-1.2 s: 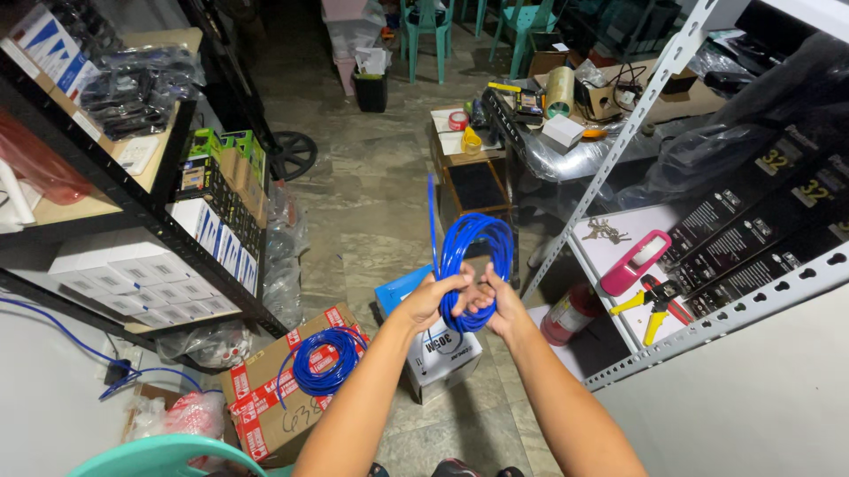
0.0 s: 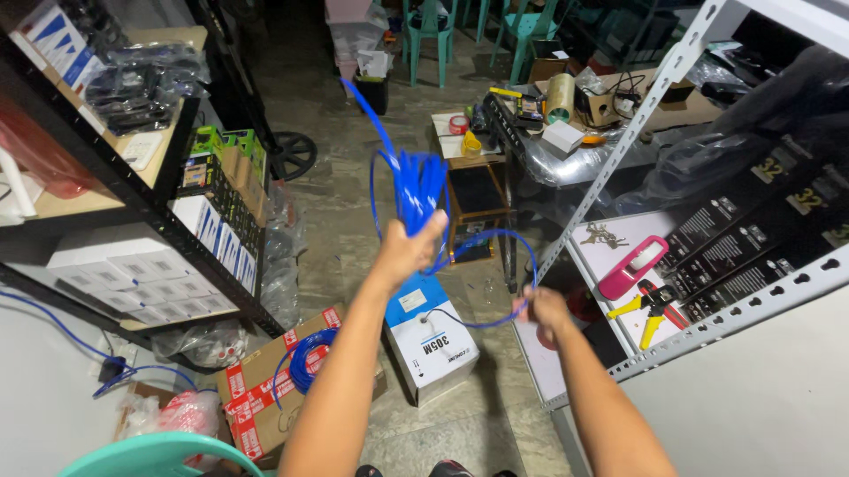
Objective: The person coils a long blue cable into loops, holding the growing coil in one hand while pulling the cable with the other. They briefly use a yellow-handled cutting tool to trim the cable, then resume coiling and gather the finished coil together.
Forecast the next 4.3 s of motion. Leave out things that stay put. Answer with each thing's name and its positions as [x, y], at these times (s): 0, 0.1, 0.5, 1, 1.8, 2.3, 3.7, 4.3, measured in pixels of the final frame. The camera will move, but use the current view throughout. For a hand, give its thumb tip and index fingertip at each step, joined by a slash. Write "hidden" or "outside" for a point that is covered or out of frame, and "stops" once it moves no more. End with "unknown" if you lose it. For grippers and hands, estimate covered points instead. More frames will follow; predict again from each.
coiled blue cable: [421, 205] [426, 220] [452, 257] [449, 255] [449, 264] [467, 218] [446, 256] [427, 243]
left hand: [441, 218]/[429, 234] [456, 243]/[445, 249] [489, 308]/[479, 274] [490, 309]/[481, 288] [464, 266]/[455, 280] [453, 218]/[443, 233] [481, 276]/[474, 277] [465, 246]/[463, 259]
right hand: [521, 281]/[514, 289] [525, 255]/[516, 263] [472, 246]/[475, 254] [463, 254]/[473, 272] [491, 284]/[490, 267] [448, 357]/[432, 347] [467, 252]/[473, 258] [466, 335]/[451, 296]

